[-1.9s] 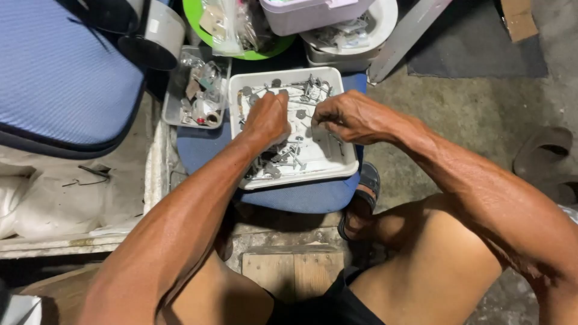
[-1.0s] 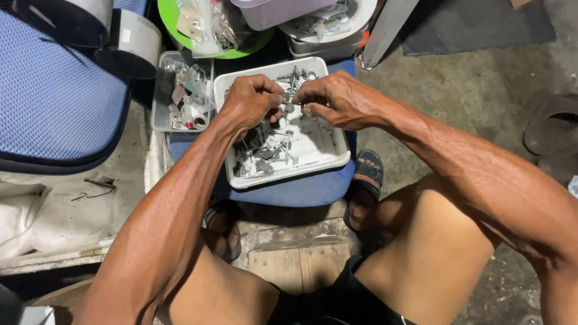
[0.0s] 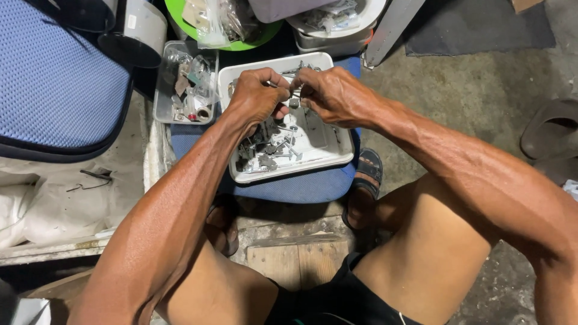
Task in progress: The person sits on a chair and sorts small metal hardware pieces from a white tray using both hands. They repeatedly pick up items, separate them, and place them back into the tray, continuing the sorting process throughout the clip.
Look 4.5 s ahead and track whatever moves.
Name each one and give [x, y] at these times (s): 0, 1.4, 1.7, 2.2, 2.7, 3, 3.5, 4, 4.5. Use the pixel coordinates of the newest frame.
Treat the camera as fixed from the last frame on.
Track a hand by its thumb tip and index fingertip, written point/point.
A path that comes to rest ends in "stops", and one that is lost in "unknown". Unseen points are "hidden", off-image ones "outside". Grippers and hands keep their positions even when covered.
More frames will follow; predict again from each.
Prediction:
metal roofing nail: hidden [284, 154] [297, 150] [310, 121] [300, 111] [299, 111] [300, 101] hidden hidden
left hand: [283, 97]/[287, 88] [257, 120]/[255, 124] [275, 117]/[274, 120] [274, 115]/[276, 119] [281, 107]/[287, 98] [285, 104]/[289, 97] [293, 101]/[295, 100] [260, 124]/[260, 121] [264, 125]/[257, 120]
right hand: [307, 100]/[300, 95] [295, 163]/[293, 162] [306, 148]/[305, 146] [316, 126]/[317, 126] [313, 118]/[304, 113] [312, 119]/[304, 114] [302, 102]/[306, 99] [294, 135]/[289, 134] [310, 140]/[308, 133]

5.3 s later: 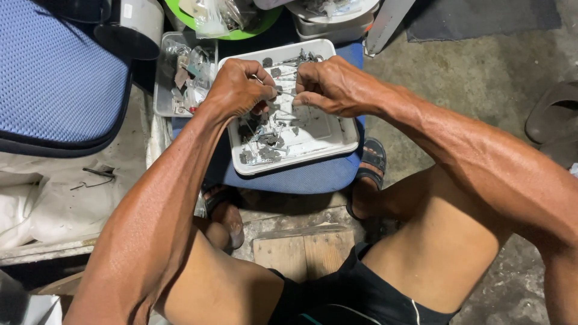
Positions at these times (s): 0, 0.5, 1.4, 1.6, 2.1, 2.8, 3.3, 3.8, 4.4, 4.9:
metal roofing nail: hidden hidden hidden hidden [306, 76] [302, 66] [286, 77] [282, 70] [281, 49] [301, 57]
left hand: [276, 94]/[272, 90] [292, 88]/[287, 86] [258, 108]/[257, 108] [261, 109]/[253, 101] [262, 105]/[260, 102] [281, 82]/[280, 84] [280, 83]/[279, 84] [276, 75]/[278, 73] [278, 51]/[278, 53] [268, 86]/[275, 90]
right hand: [293, 100]/[307, 97] [289, 90]/[299, 84] [305, 128]/[294, 120] [308, 100]/[303, 99] [321, 85]/[297, 76] [302, 71]/[304, 61] [292, 72]/[289, 66] [290, 57]/[285, 60] [283, 52]/[282, 38] [311, 56]/[310, 54]

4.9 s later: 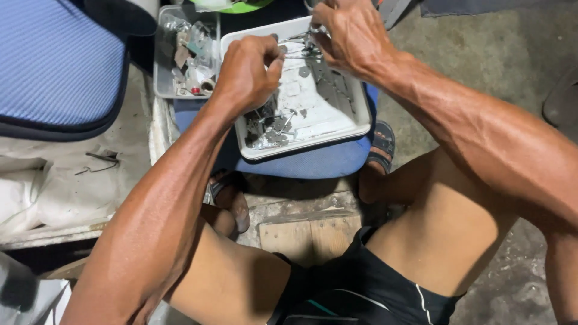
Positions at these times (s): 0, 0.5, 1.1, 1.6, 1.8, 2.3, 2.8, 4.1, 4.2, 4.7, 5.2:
metal roofing nail: hidden hidden [304, 84] [298, 78] [297, 72] [292, 61] hidden hidden hidden hidden hidden
gray round washer: hidden [262, 99] [277, 74] [289, 72] [291, 70] [289, 61] hidden hidden hidden hidden hidden
metal roofing nail: hidden hidden hidden hidden hidden hidden hidden [285, 119] [289, 108] [287, 64] [284, 67]
gray round washer: hidden hidden hidden hidden hidden hidden hidden [264, 49] [264, 49] [274, 57] [276, 61]
left hand: [277, 62]/[285, 66] [259, 97]/[259, 95] [273, 76]/[274, 77] [285, 72]/[285, 71] [285, 69]/[290, 74] [289, 56]/[288, 59] [259, 63]/[274, 68] [257, 47]/[256, 43] [259, 49]/[259, 39] [270, 55]/[266, 52] [276, 61]/[273, 58]
right hand: [323, 29]/[322, 27] [310, 116]/[311, 117] [318, 83]/[324, 91] [313, 84]/[318, 89] [311, 75]/[313, 84] [291, 62]/[297, 64] [326, 66]/[316, 74] [292, 121]/[295, 121] [298, 108]/[291, 110] [301, 67]/[296, 68] [295, 72]/[292, 73]

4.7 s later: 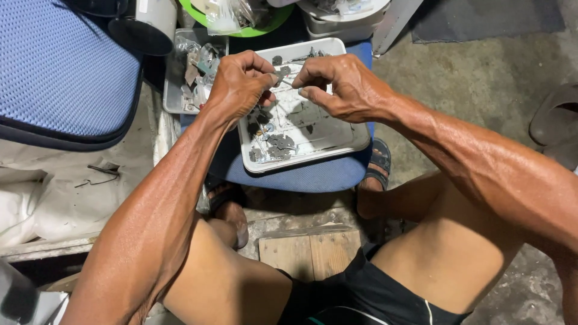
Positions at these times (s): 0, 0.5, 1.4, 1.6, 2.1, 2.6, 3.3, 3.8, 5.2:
metal roofing nail: hidden hidden hidden hidden hidden [281, 94] [286, 85] [294, 81] hidden
left hand: [274, 77]/[270, 74] [279, 82]/[277, 80] [263, 106]/[271, 104] [257, 107]/[259, 109] [261, 98]/[259, 96] [270, 85]/[267, 85] [282, 76]/[281, 77] [289, 75]/[288, 81] [265, 83]/[272, 77]
right hand: [303, 89]/[299, 89] [298, 93]/[295, 93] [325, 88]/[323, 90] [301, 139]/[297, 132] [274, 130]/[275, 132] [292, 96]/[290, 94] [286, 85]/[297, 83] [291, 83]/[303, 74] [275, 134]/[274, 137]

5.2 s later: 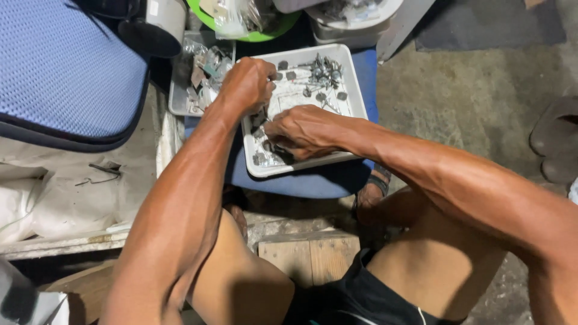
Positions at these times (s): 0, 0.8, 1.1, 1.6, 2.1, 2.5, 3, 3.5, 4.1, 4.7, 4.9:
metal roofing nail: hidden hidden hidden hidden hidden hidden [313, 94] [308, 78] [323, 92] stops
left hand: [269, 87]/[277, 82] [292, 65]/[295, 75] [301, 64]/[302, 76] [299, 73]/[303, 77] [313, 72]/[317, 78] [264, 93]/[268, 95] [270, 112]/[274, 109] [295, 74]/[289, 70] [280, 100]/[283, 102] [278, 92]/[280, 95] [279, 84]/[285, 84]
right hand: [279, 139]/[277, 142] [336, 79]/[328, 80] [331, 77]/[321, 81] [325, 79]/[322, 76] [319, 86]/[320, 82] [338, 95]/[340, 84] [319, 97]/[322, 95] [314, 79]/[315, 77] [330, 91]/[328, 93] [327, 89]/[330, 95] [333, 88]/[333, 91]

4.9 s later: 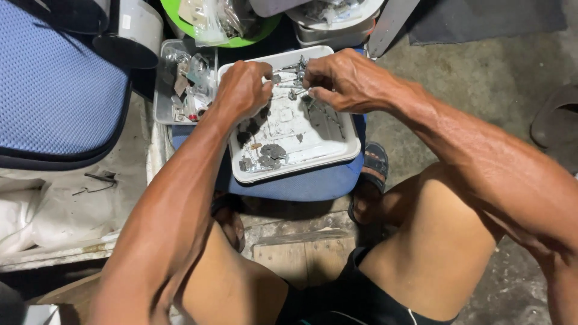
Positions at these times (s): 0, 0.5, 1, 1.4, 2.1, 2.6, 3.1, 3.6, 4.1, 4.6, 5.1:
metal roofing nail: [304, 91] [315, 93] [303, 72] [295, 77] [297, 75] hidden hidden hidden hidden hidden hidden
metal roofing nail: hidden hidden hidden hidden hidden hidden hidden [309, 66] [298, 86] [297, 86] [293, 76]
gray round washer: hidden hidden hidden hidden hidden hidden hidden hidden hidden [257, 78] [279, 71]
left hand: [264, 86]/[270, 86] [275, 80]/[274, 80] [289, 65]/[290, 69] [282, 72]/[283, 68] [287, 71]/[292, 71] [234, 88]/[249, 88] [266, 82]/[272, 78] [255, 81]/[259, 89] [229, 84]/[245, 94] [235, 81]/[247, 90] [270, 80]/[273, 74]
right hand: [313, 89]/[314, 92] [320, 89]/[321, 90] [312, 69]/[310, 70] [302, 74]/[300, 76] [305, 74]/[307, 75] [320, 92]/[322, 87] [316, 90]/[317, 79] [309, 68]/[312, 64] [307, 86]/[305, 81] [308, 90]/[309, 83] [299, 79]/[297, 74]

